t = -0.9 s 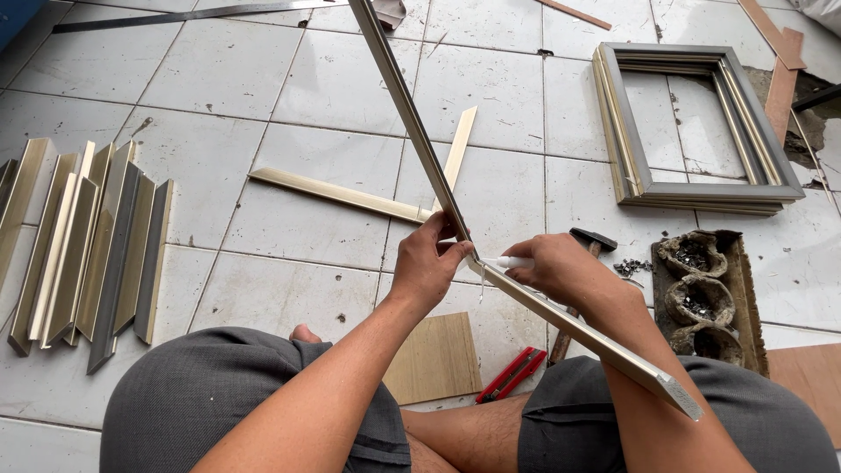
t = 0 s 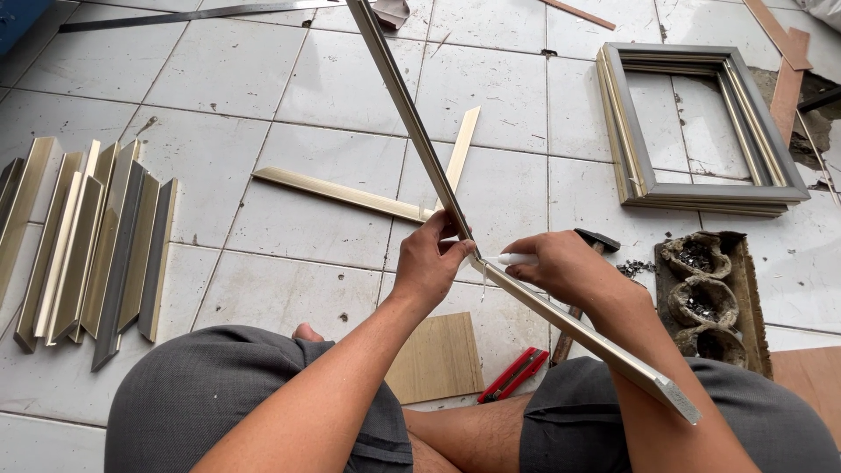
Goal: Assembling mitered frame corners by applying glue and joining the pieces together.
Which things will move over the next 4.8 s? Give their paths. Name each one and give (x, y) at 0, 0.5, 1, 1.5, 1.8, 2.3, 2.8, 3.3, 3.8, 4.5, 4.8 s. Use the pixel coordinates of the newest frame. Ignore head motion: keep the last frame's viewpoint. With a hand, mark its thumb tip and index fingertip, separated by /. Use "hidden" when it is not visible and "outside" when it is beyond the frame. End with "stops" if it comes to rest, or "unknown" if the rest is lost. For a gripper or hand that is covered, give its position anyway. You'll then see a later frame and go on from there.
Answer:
L-shaped grey and gold frame corner: (473, 259) (473, 259) (472, 259) (458, 260) (450, 260) (461, 255) (458, 250) (477, 258) (478, 259) (499, 241) (462, 205)
small white glue bottle: (514, 260) (513, 260) (512, 260) (511, 234) (511, 267) stops
left hand: (470, 241)/(460, 218) (470, 241)/(460, 217) (467, 239)/(460, 217) (453, 247)/(446, 226) (446, 248)/(438, 227) (456, 242)/(449, 219) (450, 228)/(435, 211) (471, 222)/(448, 219) (472, 225)/(449, 220) (478, 230)/(474, 191) (478, 221)/(464, 196)
right hand: (517, 276)/(508, 259) (518, 273)/(510, 259) (516, 275)/(507, 263) (505, 242)/(505, 234) (516, 269)/(508, 251) (519, 256)/(507, 237) (494, 271)/(484, 253) (511, 220)/(509, 232) (508, 222)/(510, 234) (506, 202)/(509, 202) (522, 204)/(509, 200)

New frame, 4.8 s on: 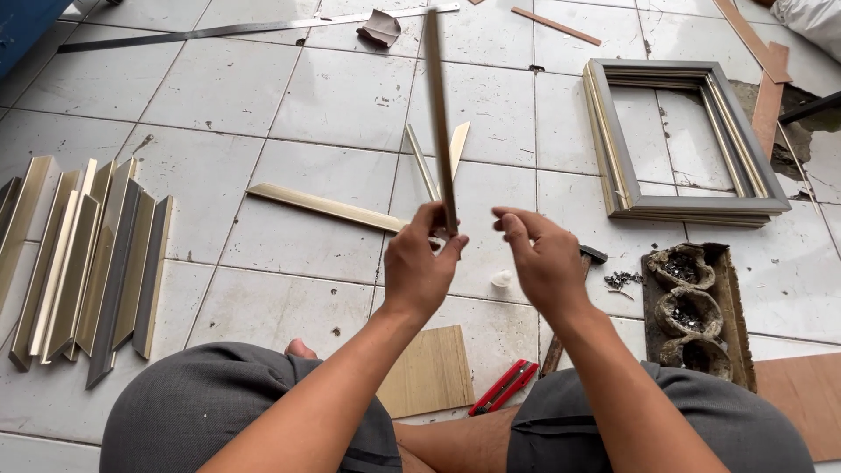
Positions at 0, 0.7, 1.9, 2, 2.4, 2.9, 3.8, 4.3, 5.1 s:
L-shaped grey and gold frame corner: (449, 223) (435, 262) (437, 265) (437, 265) (437, 265) (439, 262) (446, 257) (452, 268) (478, 255)
small white glue bottle: (501, 281) (484, 268) (472, 280) (472, 280) (472, 280) (515, 247) hidden hidden hidden
left hand: (465, 240)/(452, 215) (414, 237)/(405, 234) (414, 241)/(401, 235) (413, 241)/(402, 234) (413, 242)/(402, 235) (409, 238)/(396, 238) (400, 228)/(404, 236) (412, 232)/(418, 239) (443, 207)/(449, 215)
right hand: (508, 222)/(497, 218) (479, 281)/(478, 277) (456, 291)/(468, 291) (455, 291)/(467, 291) (457, 291)/(469, 297) (502, 257)/(504, 255) (478, 243)/(481, 269) (453, 254)/(456, 294) (492, 231)/(482, 234)

